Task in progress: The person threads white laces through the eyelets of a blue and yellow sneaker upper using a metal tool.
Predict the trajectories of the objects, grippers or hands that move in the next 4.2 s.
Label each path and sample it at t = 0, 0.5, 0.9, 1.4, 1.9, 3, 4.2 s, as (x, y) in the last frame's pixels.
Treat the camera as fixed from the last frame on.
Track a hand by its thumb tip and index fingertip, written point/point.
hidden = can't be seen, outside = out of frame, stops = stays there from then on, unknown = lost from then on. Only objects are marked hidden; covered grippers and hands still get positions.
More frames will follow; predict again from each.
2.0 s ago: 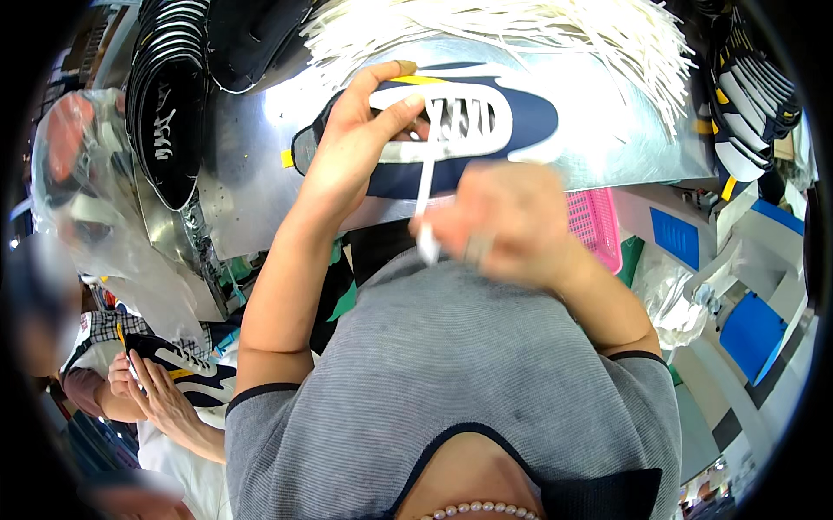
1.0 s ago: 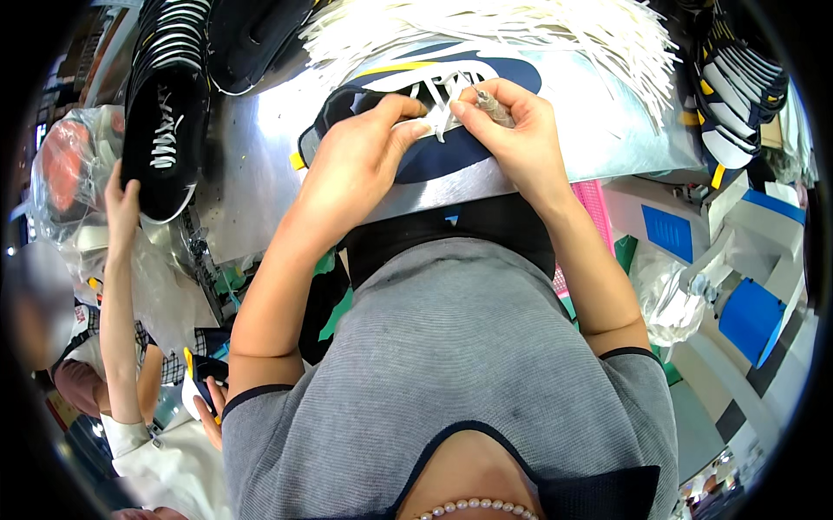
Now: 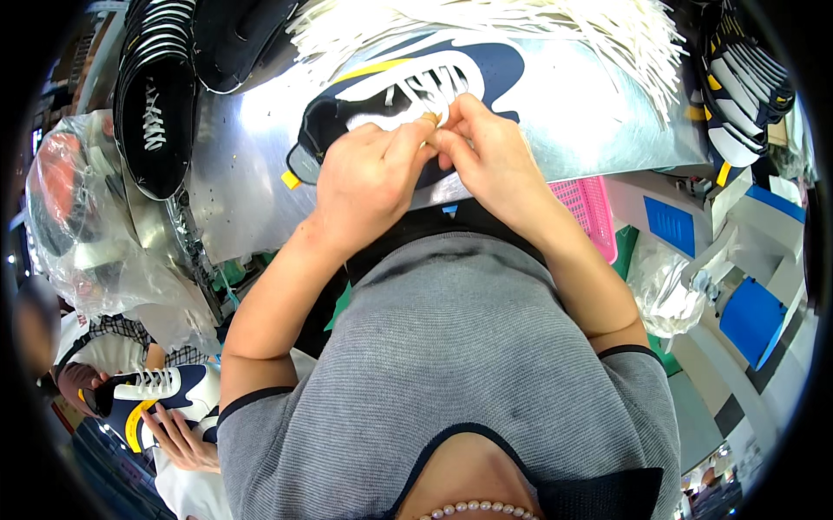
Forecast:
navy, white and yellow sneaker upper: (409, 109) (439, 108) (445, 121) (433, 128) (420, 127) (421, 119) (425, 118)
metal lacing hook tool: (456, 134) (501, 76) (521, 49) (492, 63) (461, 73) (486, 142) (526, 94)
white shoelace: (432, 94) (462, 89) (458, 99) (448, 108) (446, 112) (450, 110) (464, 109)
left hand: (426, 155)/(423, 129) (435, 155)/(432, 107) (409, 128)/(425, 113) (374, 161)/(393, 135) (408, 95)/(403, 74) (427, 85)/(423, 70) (434, 77)/(432, 60)
right hand: (440, 135)/(449, 136) (484, 80)/(480, 62) (507, 61)/(496, 51) (473, 58)/(476, 53) (444, 84)/(450, 73) (486, 144)/(477, 134) (512, 100)/(518, 93)

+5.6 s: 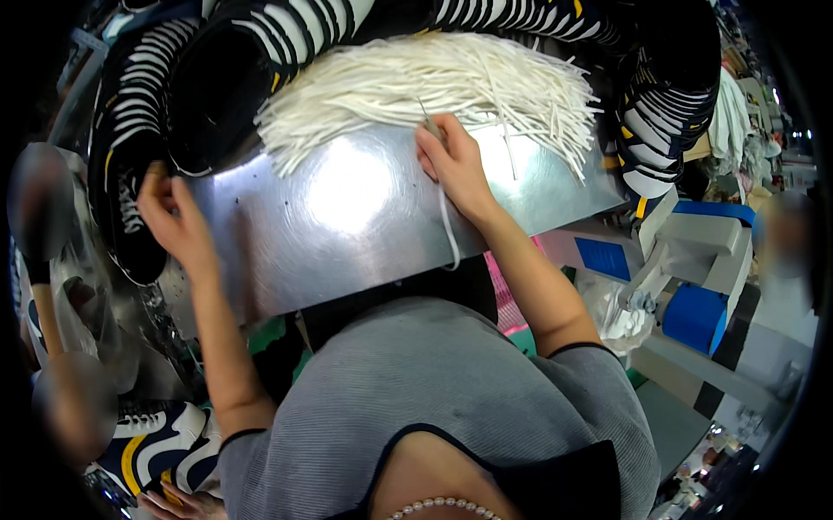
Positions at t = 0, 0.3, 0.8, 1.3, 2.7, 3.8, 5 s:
navy, white and yellow sneaker upper: (219, 99) (219, 99) (219, 99) (221, 92) (326, 220) (329, 220) (325, 189)
metal lacing hook tool: (432, 127) (417, 111) (509, 240) (520, 210) (397, 189) (408, 211) (453, 138)
white shoelace: (446, 218) (433, 260) (486, 225) (467, 205) (383, 223) (390, 244) (380, 222)
left hand: (192, 176)/(176, 163) (428, 275)/(438, 255) (459, 250)/(457, 250) (189, 158)/(158, 161) (341, 176)/(371, 197) (369, 220)/(367, 210) (346, 235)/(334, 211)
right hand: (418, 134)/(420, 137) (406, 118)/(408, 120) (511, 219)/(470, 211) (485, 216)/(482, 203) (369, 200)/(381, 179) (399, 217)/(405, 210) (427, 145)/(432, 126)

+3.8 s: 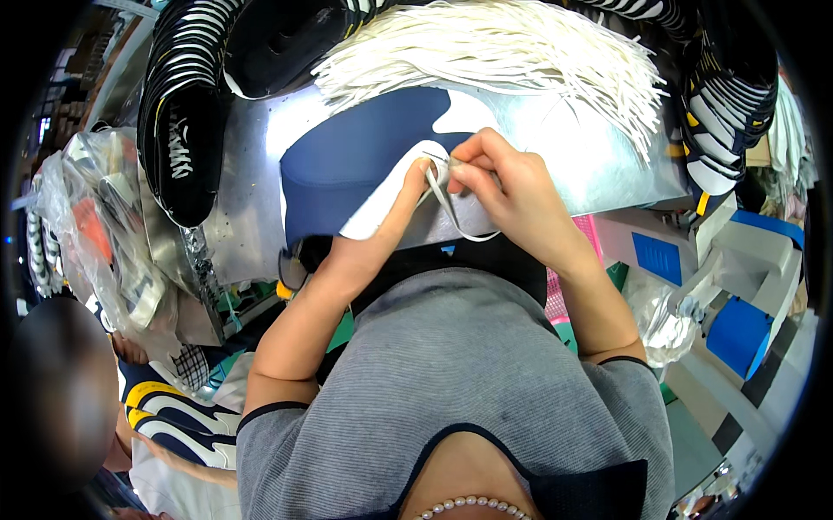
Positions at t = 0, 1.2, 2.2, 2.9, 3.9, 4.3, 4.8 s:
navy, white and yellow sneaker upper: (384, 169) (382, 141) (401, 146) (402, 151) (419, 167) (403, 154) (403, 171)
metal lacing hook tool: (466, 165) (517, 100) (549, 217) (469, 124) (466, 175) (532, 131) (526, 155)
white shoelace: (445, 198) (437, 177) (476, 211) (447, 148) (446, 155) (458, 208) (460, 223)
left hand: (425, 170)/(425, 161) (401, 187)/(391, 162) (397, 167)/(391, 144) (430, 144)/(418, 144) (424, 174)/(427, 163) (418, 182)/(422, 184) (446, 202)/(441, 202)
right hand: (457, 170)/(464, 164) (489, 103)/(495, 87) (512, 225)/(509, 219) (452, 123)/(459, 112) (471, 180)/(477, 168) (479, 149)/(513, 118) (479, 165)/(511, 139)

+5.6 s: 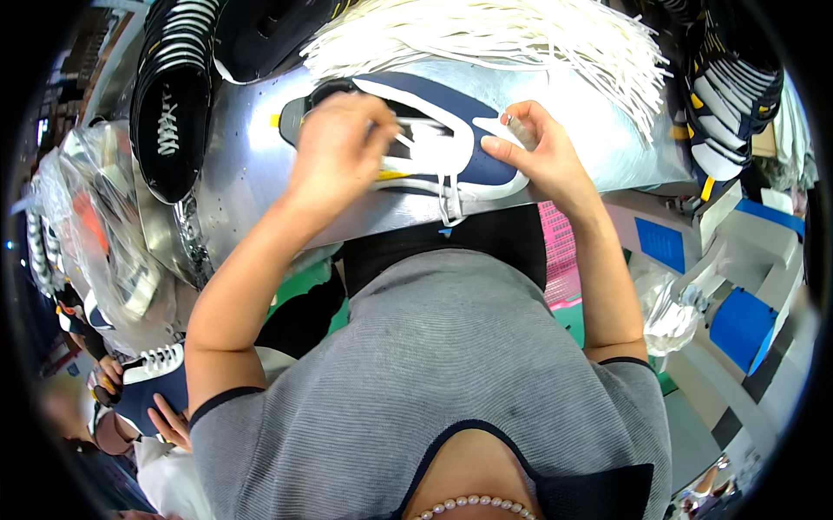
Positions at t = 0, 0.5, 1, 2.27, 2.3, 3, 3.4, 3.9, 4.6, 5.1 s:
navy, white and yellow sneaker upper: (410, 136) (437, 114) (449, 111) (427, 122) (426, 122) (428, 121) (435, 117) (431, 133) (438, 129) (454, 128)
metal lacing hook tool: (521, 131) (553, 123) (545, 111) (488, 115) (489, 116) (509, 134) (502, 114) (493, 92) (533, 82) (500, 178)
white shoelace: (442, 179) (451, 117) (435, 102) (478, 163) (478, 162) (487, 162) (487, 180) (490, 153) (499, 146) (490, 130)
left hand: (383, 128)/(380, 123) (314, 148)/(309, 136) (364, 86)/(363, 80) (457, 118)/(449, 103) (457, 118)/(449, 104) (457, 116)/(449, 113) (462, 122)/(459, 125) (469, 125)/(464, 101) (443, 158)/(441, 147) (452, 156)/(436, 139)
right hand: (485, 143)/(504, 122) (523, 130)/(542, 120) (511, 100)/(517, 101) (469, 122)/(487, 95) (468, 122)/(486, 96) (501, 129)/(495, 134) (482, 119)/(487, 119) (488, 96)/(492, 79) (529, 90)/(534, 71) (491, 179)/(497, 169)

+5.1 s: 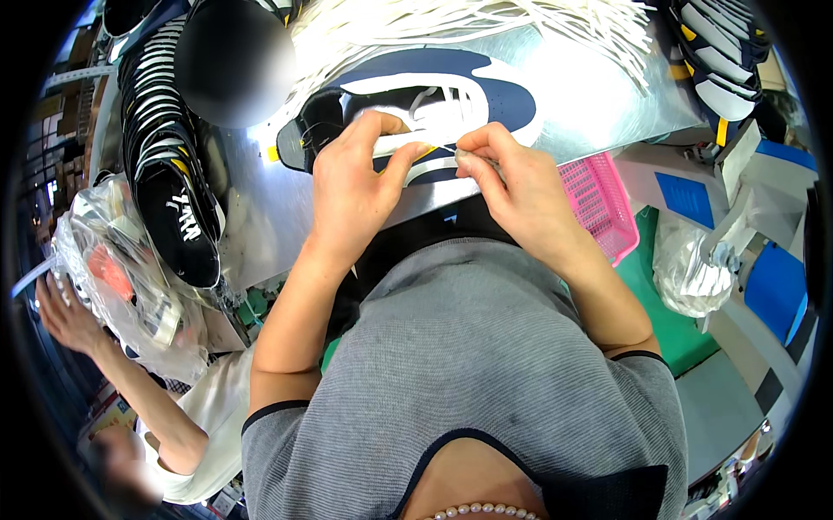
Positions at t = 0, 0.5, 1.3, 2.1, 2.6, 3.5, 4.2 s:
navy, white and yellow sneaker upper: (414, 117) (407, 136) (402, 143) (376, 143) (386, 137) (419, 140) (435, 127)
metal lacing hook tool: (474, 159) (508, 163) (467, 93) (430, 97) (455, 118) (501, 107) (508, 173)
white shoelace: (453, 109) (458, 143) (454, 146) (440, 144) (436, 138) (471, 148) (470, 124)
left hand: (418, 146)/(398, 132) (424, 169)/(404, 150) (433, 178)/(386, 122) (406, 129)/(373, 122) (402, 129)/(367, 103) (423, 132)/(406, 104) (446, 162)/(436, 142)
right hand: (463, 162)/(470, 150) (481, 158)/(488, 152) (434, 96)/(429, 87) (406, 110)/(406, 103) (436, 124)/(441, 113) (505, 125)/(500, 100) (489, 178)/(509, 171)

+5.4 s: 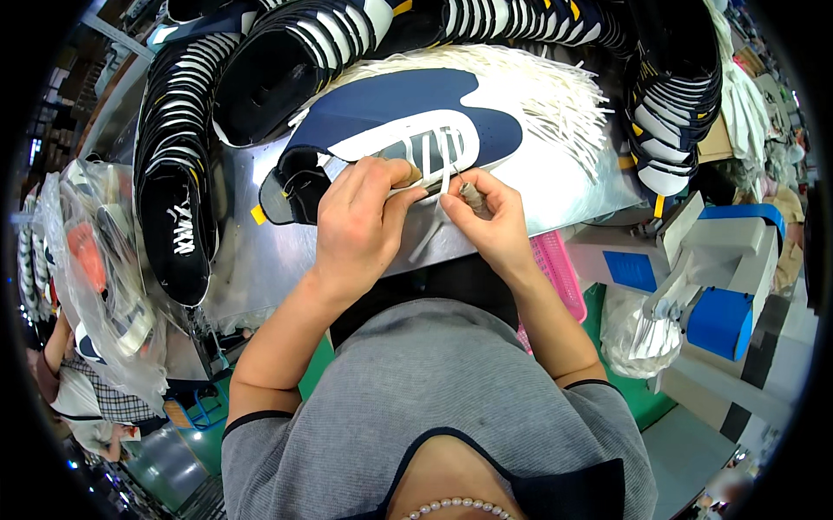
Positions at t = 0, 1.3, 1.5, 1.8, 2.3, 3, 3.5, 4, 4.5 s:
navy, white and yellow sneaker upper: (393, 146) (406, 190) (405, 189) (403, 191) (395, 189) (404, 193) (400, 202) (397, 203) (389, 206)
metal lacing hook tool: (470, 194) (473, 212) (467, 228) (452, 224) (495, 200) (469, 179) (454, 169) (463, 203) hidden
white shoelace: (440, 169) (435, 176) (434, 174) (429, 178) (434, 210) (438, 211) (429, 205) (431, 211) (415, 213)
left hand: (414, 190)/(406, 178) (426, 216)/(404, 203) (427, 216)/(404, 204) (428, 226)/(414, 213) (410, 229)/(408, 223) (415, 233)/(414, 224) (416, 193)/(384, 160) (415, 199)/(395, 170) (396, 200)/(385, 172)
right hand: (439, 197)/(444, 196) (457, 211)/(469, 197) (456, 227)/(465, 221) (443, 220)/(450, 220) (479, 207)/(470, 181) (559, 55)/(553, 37) (427, 177)/(425, 167) (446, 199)/(453, 192) (437, 195)/(436, 185)

